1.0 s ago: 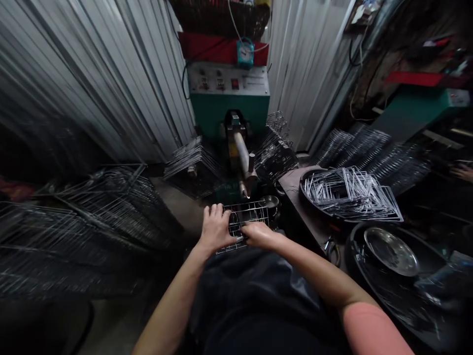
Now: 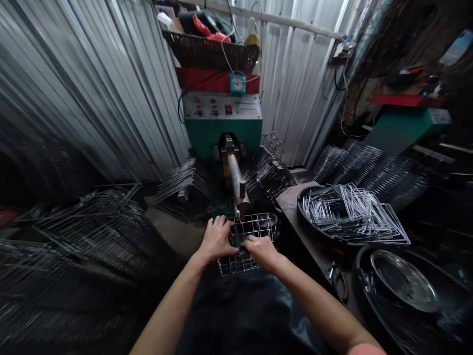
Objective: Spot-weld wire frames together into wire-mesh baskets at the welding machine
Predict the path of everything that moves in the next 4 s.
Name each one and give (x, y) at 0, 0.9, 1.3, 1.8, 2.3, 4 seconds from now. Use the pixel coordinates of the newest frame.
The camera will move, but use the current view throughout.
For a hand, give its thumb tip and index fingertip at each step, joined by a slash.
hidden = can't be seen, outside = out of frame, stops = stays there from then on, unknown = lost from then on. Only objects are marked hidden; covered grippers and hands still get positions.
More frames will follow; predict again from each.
wire-mesh basket: (248, 244) (244, 235) (240, 231) (242, 230) (242, 229) (236, 258)
left hand: (235, 247)/(233, 226) (237, 235)/(233, 214) (238, 227)/(234, 209) (238, 227)/(235, 209) (216, 228)/(207, 208) (193, 272)/(189, 279)
right hand: (248, 249)/(242, 247) (258, 234)/(251, 230) (255, 224)/(250, 221) (254, 226)/(250, 222) (282, 247)/(279, 246) (249, 224)/(252, 226)

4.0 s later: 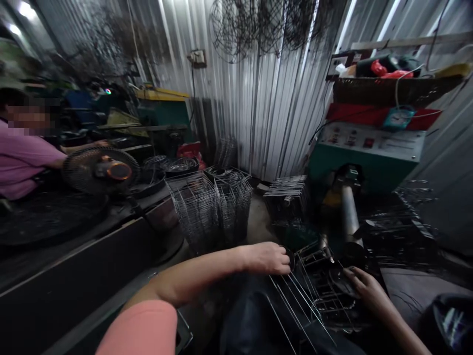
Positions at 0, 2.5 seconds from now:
wire-mesh basket: (318, 291) (300, 284)
left hand: (283, 268)/(278, 270) (253, 253)/(261, 245)
right hand: (343, 271)/(343, 276) (342, 314)/(341, 316)

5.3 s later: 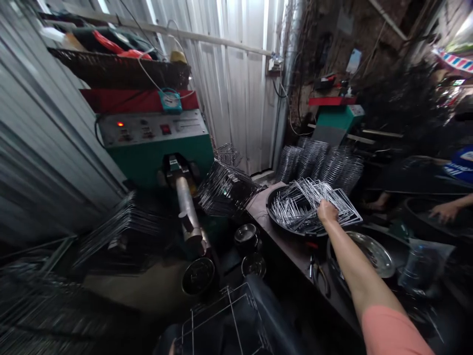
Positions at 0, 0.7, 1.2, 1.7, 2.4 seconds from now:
wire-mesh basket: hidden (226, 345) outside outside outside
rectangular wire frame: (325, 199) (359, 178) hidden hidden hidden
right hand: (322, 205)/(321, 204) (402, 200)/(395, 195) (232, 270)/(237, 275) (256, 304)/(254, 297) (258, 323)/(251, 304)

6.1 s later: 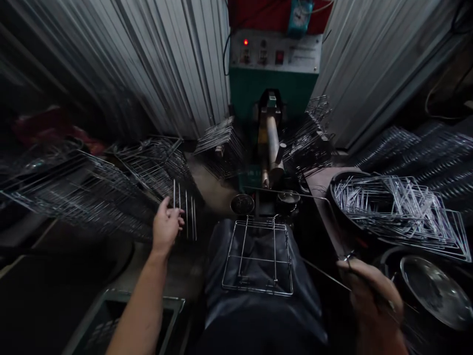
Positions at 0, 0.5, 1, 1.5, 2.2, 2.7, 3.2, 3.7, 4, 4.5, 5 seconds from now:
wire grid panel: (183, 212) (219, 236) (221, 234) (223, 234) (203, 216) (259, 236) (259, 248) (259, 249) hidden hidden hidden
left hand: (179, 209)/(174, 197) (229, 237)/(232, 238) (234, 240)/(232, 233) (236, 245)/(234, 236) (202, 226)/(198, 217) (227, 233)/(227, 225) (234, 236)/(233, 227) (234, 242)/(235, 233) (234, 255)/(235, 236) (227, 224)/(225, 219) (237, 229)/(240, 227)

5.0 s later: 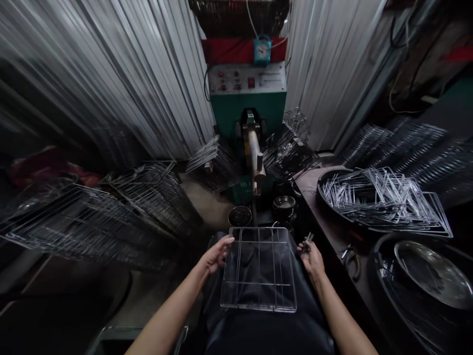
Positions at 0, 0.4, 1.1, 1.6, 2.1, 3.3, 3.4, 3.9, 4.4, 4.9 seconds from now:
wire-mesh basket: (259, 268) (250, 260) (230, 229) (233, 223) (235, 218) (239, 208) (239, 208) (245, 209) (242, 212) (254, 221)
small bent wire piece: hidden hidden hidden hidden hidden hidden hidden hidden (409, 292) (339, 254)
left hand: (232, 237)/(235, 236) (224, 256)/(213, 223) (248, 236)/(251, 211) (246, 229)/(252, 205) (246, 224)/(252, 201) (252, 202)/(252, 185) (252, 200)/(252, 183) (234, 206)/(229, 189) (236, 206)/(226, 194) (244, 229)/(237, 208)
right hand: (305, 239)/(306, 239) (307, 247)/(307, 244) (259, 227)/(261, 226) (258, 232)/(253, 225) (257, 224)/(252, 222) (267, 209)/(268, 202) (272, 209)/(274, 206) (408, 277)/(409, 279) (405, 293)/(403, 292) (335, 253)/(333, 253)

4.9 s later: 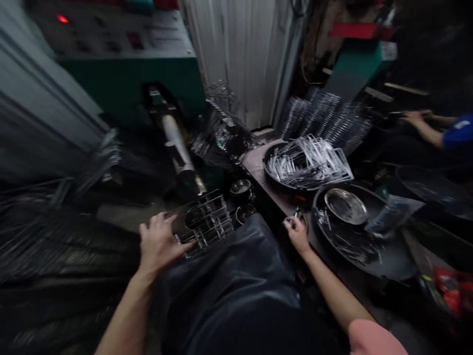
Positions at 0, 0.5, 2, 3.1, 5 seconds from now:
wire-mesh basket: (201, 225) (204, 225) (206, 214) (202, 210) (201, 237)
left hand: (190, 239)/(175, 218) (203, 238)/(193, 214) (197, 217)/(188, 197) (195, 206)/(185, 191) (199, 243)/(182, 214)
right hand: (286, 222)/(285, 222) (221, 227)/(214, 223) (211, 212)/(202, 213) (204, 204)/(199, 204) (322, 209)/(319, 208)

